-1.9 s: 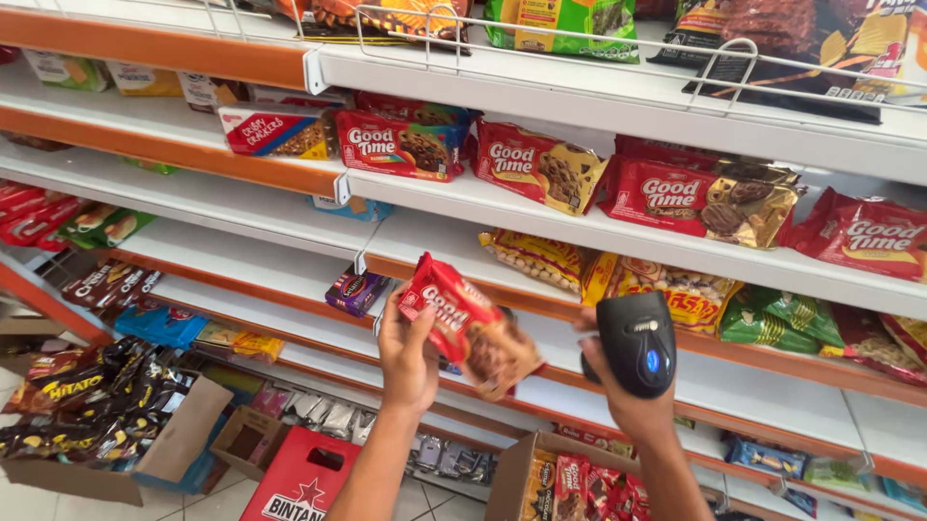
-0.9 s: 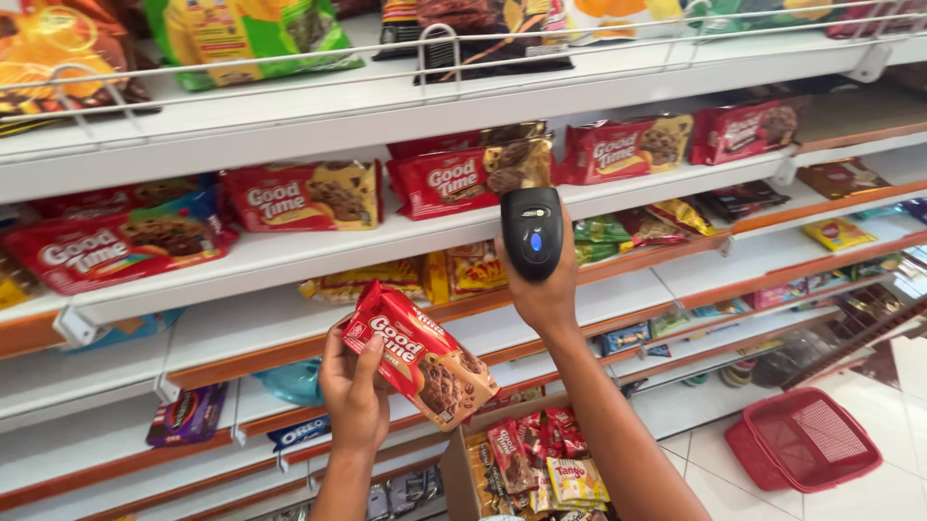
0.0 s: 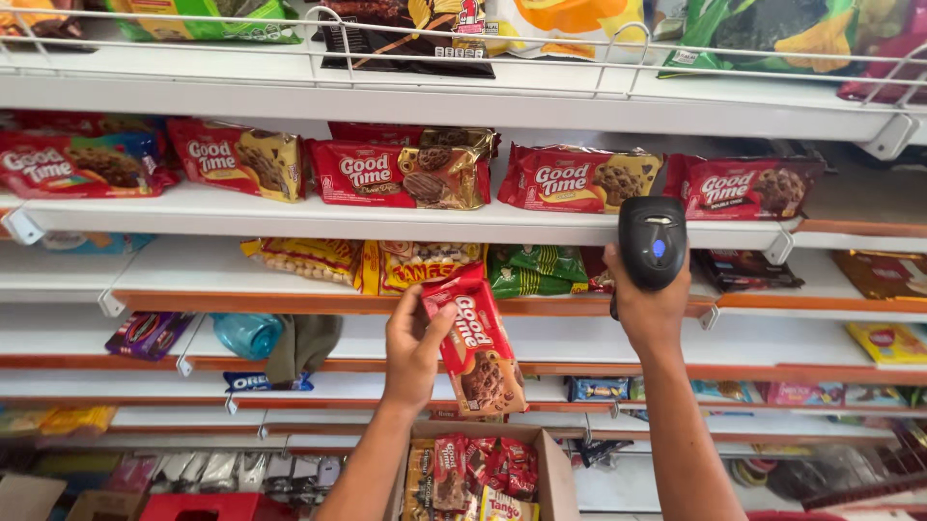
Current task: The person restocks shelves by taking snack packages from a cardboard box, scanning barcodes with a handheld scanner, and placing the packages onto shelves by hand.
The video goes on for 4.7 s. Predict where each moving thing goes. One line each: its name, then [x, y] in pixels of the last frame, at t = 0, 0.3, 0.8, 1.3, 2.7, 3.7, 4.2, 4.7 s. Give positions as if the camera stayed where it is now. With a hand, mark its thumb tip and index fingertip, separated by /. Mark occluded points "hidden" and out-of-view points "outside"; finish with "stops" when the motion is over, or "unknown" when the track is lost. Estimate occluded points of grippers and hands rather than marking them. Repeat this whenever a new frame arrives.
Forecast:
black handheld barcode scanner: [652, 243] [648, 231] [644, 222] [649, 288] [266, 241] [468, 335] [704, 304] [663, 247]
red and tan Good Time cookie pack: [474, 342] [499, 334] [530, 308] [526, 373] [195, 295] [334, 272] [598, 250] [616, 207]
red and yellow Good Time cookie pack: [579, 179] [579, 179] [579, 179] [568, 218] [233, 178] [246, 161] stops
left hand: [450, 307]/[447, 291] [481, 298]/[475, 276] [548, 251]/[495, 178] [537, 325]/[488, 217] [176, 254]/[139, 195] [276, 260]/[275, 246] [524, 257]/[518, 235] [563, 233]/[552, 217]
right hand: [608, 250]/[640, 232] [605, 241]/[636, 216] [603, 237]/[618, 227] [598, 286]/[612, 278] [251, 256]/[262, 206] [428, 329]/[443, 309] [640, 288]/[681, 279] [633, 258]/[678, 227]

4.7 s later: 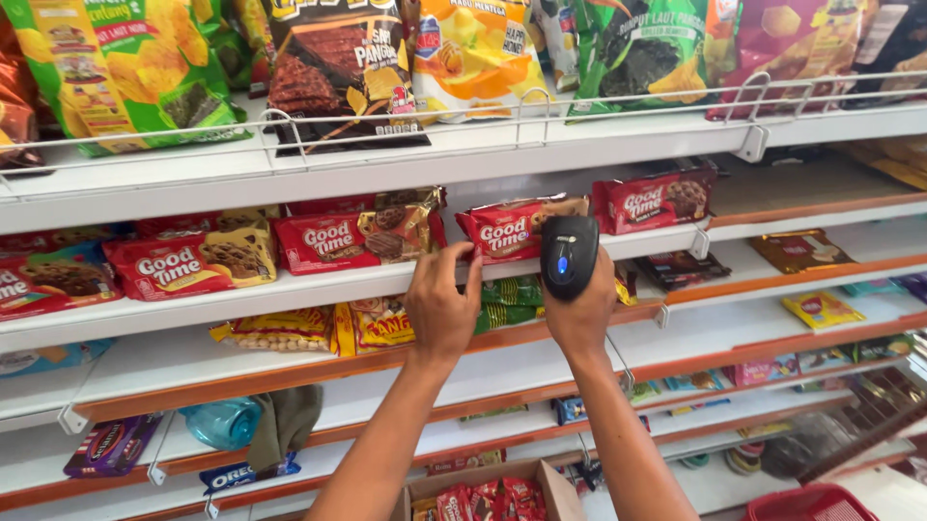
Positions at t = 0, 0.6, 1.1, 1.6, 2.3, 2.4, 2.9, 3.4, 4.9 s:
black handheld barcode scanner: [568, 255] [550, 260] [562, 436] outside outside outside outside [561, 494] outside
red and tan Good Time cookie pack: [521, 229] [533, 212] stops
red and tan Good Time cookie pack: [453, 507] [453, 507] [453, 507] [453, 507] [453, 507] [477, 454] [490, 447] [523, 486] [393, 450]
left hand: [481, 259]/[468, 247] [482, 271]/[463, 235] [460, 425]/[459, 425] outside [499, 497]/[498, 503] [493, 491]/[496, 500] [492, 481]/[493, 480] outside [403, 471]/[390, 441]
right hand: [547, 269]/[574, 236] [536, 279]/[553, 236] [532, 441]/[542, 427] outside outside outside outside [532, 501]/[544, 486] outside

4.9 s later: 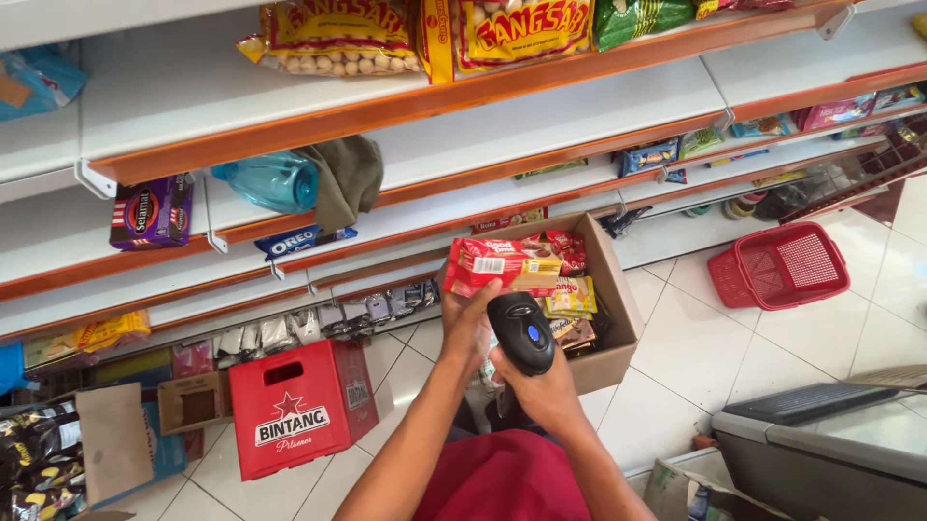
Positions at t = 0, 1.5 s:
black handheld barcode scanner: [521, 331] [851, 217]
red and tan Good Time cookie pack: [501, 268] [720, 212]
left hand: [496, 286]/[468, 253] [719, 273]/[696, 199]
right hand: [493, 355]/[500, 350] [791, 226]/[821, 189]

